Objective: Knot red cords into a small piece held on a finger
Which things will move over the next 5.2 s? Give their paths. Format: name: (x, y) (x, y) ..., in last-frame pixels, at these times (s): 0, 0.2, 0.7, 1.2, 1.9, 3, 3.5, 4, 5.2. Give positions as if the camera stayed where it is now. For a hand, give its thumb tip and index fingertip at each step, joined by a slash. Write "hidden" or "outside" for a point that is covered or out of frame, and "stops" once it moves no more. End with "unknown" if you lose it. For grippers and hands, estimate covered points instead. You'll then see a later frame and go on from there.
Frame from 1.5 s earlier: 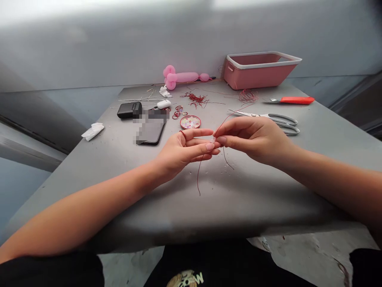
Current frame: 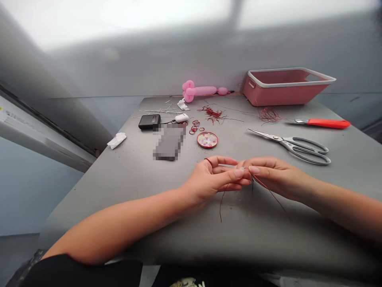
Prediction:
red knotted cord piece with bead: (247, 170) (246, 170) (238, 170) (229, 169) (229, 171) (227, 163) (224, 163) (224, 161) (230, 172)
left hand: (248, 170)/(237, 164) (248, 170)/(237, 166) (242, 165)/(231, 166) (235, 169)/(223, 169) (230, 166)/(223, 166) (234, 162)/(223, 162) (233, 163)/(222, 164) (226, 160)/(218, 162) (234, 170)/(226, 174)
right hand: (245, 171)/(243, 183) (245, 172)/(246, 187) (238, 170)/(244, 182) (231, 174)/(233, 180) (232, 171)/(235, 181) (226, 164)/(228, 169) (225, 164)/(233, 163) (225, 158)/(226, 166) (231, 167)/(232, 172)

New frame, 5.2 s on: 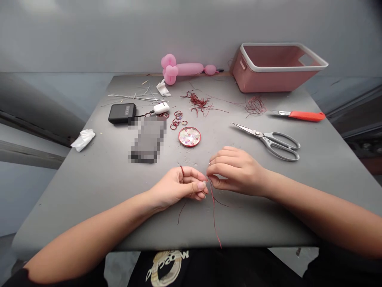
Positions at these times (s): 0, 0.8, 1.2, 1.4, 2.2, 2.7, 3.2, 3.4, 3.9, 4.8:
red knotted cord piece with bead: (208, 182) (208, 187) (205, 183) (203, 180) (205, 177) (204, 178) (202, 175) (202, 176) stops
left hand: (210, 185)/(204, 182) (209, 191)/(201, 186) (211, 186)/(197, 179) (210, 186)/(203, 171) (203, 179)/(202, 174) (200, 178)/(198, 174) (202, 176)/(194, 174) (203, 176)/(196, 173) (203, 178)/(197, 174) (204, 182)/(199, 178)
right hand: (208, 176)/(210, 179) (205, 184)/(206, 183) (204, 175)/(208, 180) (206, 175)/(206, 181) (218, 184)/(211, 191) (218, 188)/(210, 189) (203, 180)/(203, 179) (204, 180)/(206, 179) (204, 184)/(204, 179) (201, 182)/(208, 180)

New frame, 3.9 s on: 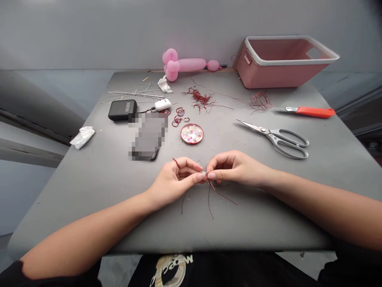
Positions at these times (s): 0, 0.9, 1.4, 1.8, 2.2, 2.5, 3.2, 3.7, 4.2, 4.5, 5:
red knotted cord piece with bead: (205, 175) (206, 177) (204, 174) (204, 176) (206, 177) (207, 178) (208, 176) (207, 174) (212, 187) (208, 181) (211, 187)
left hand: (207, 176)/(200, 172) (208, 181)/(203, 177) (207, 177)/(201, 173) (208, 177)/(201, 173) (208, 178)/(202, 174) (211, 183)/(203, 177) (207, 179)/(201, 171) (207, 177)/(201, 170) (213, 192)/(206, 185) (210, 182)/(203, 176) (208, 192)/(208, 192)
right hand: (208, 182)/(208, 178) (204, 181)/(212, 179) (207, 174)/(205, 174) (205, 178)/(205, 175) (207, 177)/(208, 177) (210, 174)/(209, 175) (209, 175)/(212, 172) (206, 172)/(209, 170) (211, 184)/(215, 184) (218, 161)/(219, 163) (214, 188)/(212, 191)

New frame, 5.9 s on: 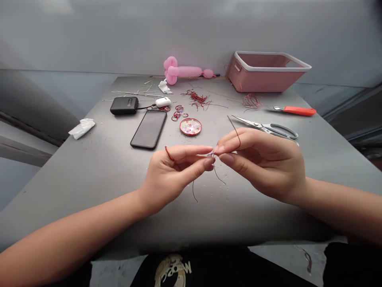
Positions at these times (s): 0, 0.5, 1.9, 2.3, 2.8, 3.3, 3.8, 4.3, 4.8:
red knotted cord piece with bead: (213, 157) (213, 160) (216, 168) (215, 170) (213, 164) (214, 165) (214, 171) (210, 164) (211, 166)
left hand: (215, 165)/(214, 154) (218, 173)/(214, 159) (218, 171)/(206, 164) (220, 179)/(209, 172) (215, 165)/(209, 158) (215, 167)/(208, 163) (215, 174)/(213, 168) (211, 164)/(207, 159) (215, 168)/(210, 164)
right hand: (221, 158)/(221, 161) (222, 167)/(218, 173) (222, 170)/(219, 168) (217, 178)/(219, 175) (215, 173)/(217, 169) (217, 174)/(217, 169) (217, 173)/(218, 172) (214, 163)/(214, 165) (211, 174)/(213, 171)

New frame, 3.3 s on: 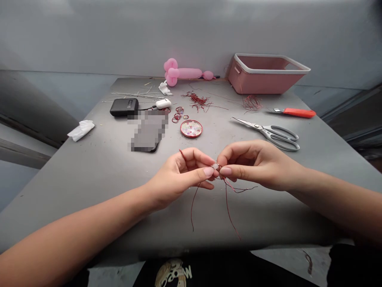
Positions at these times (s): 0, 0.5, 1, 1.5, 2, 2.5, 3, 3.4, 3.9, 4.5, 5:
red knotted cord piece with bead: (217, 168) (216, 174) (213, 168) (213, 169) (218, 173) (217, 170) (215, 173) (214, 170) (210, 163) (214, 168) (216, 171)
left hand: (218, 171)/(211, 166) (218, 177)/(215, 171) (214, 167)/(209, 162) (218, 171)/(212, 167) (225, 185)/(216, 175) (219, 175)/(210, 164) (219, 179)/(214, 172) (220, 172)/(213, 167) (212, 162)/(206, 155) (217, 178)/(208, 169) (218, 174)/(211, 171)
right hand: (220, 177)/(220, 172) (220, 176)/(220, 175) (216, 166)/(217, 168) (213, 177)/(215, 174) (221, 168)/(217, 172) (217, 158)/(217, 167) (216, 168)/(222, 166) (223, 175)/(226, 186) (229, 172)/(220, 177) (220, 171)/(218, 174) (221, 165)/(221, 169)

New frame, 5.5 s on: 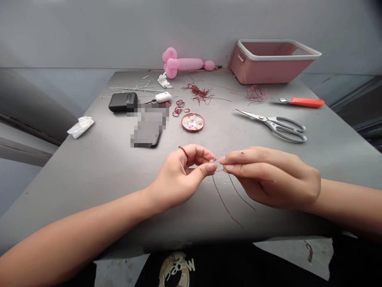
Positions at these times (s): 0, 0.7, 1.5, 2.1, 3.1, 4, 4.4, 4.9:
red knotted cord piece with bead: (218, 165) (215, 162) (215, 164) (211, 157) (218, 165) (221, 167) (220, 179) (218, 164)
left hand: (221, 165)/(213, 162) (227, 162)/(214, 163) (219, 168)/(212, 165) (213, 158)/(209, 157) (224, 169)/(215, 166) (226, 170)/(216, 172) (227, 188)/(217, 186) (223, 168)/(217, 165)
right hand: (230, 170)/(225, 180) (230, 171)/(229, 185) (218, 171)/(214, 167) (213, 161)/(213, 159) (223, 154)/(221, 158) (219, 168)/(222, 160) (224, 160)/(226, 171) (222, 163)/(222, 161)

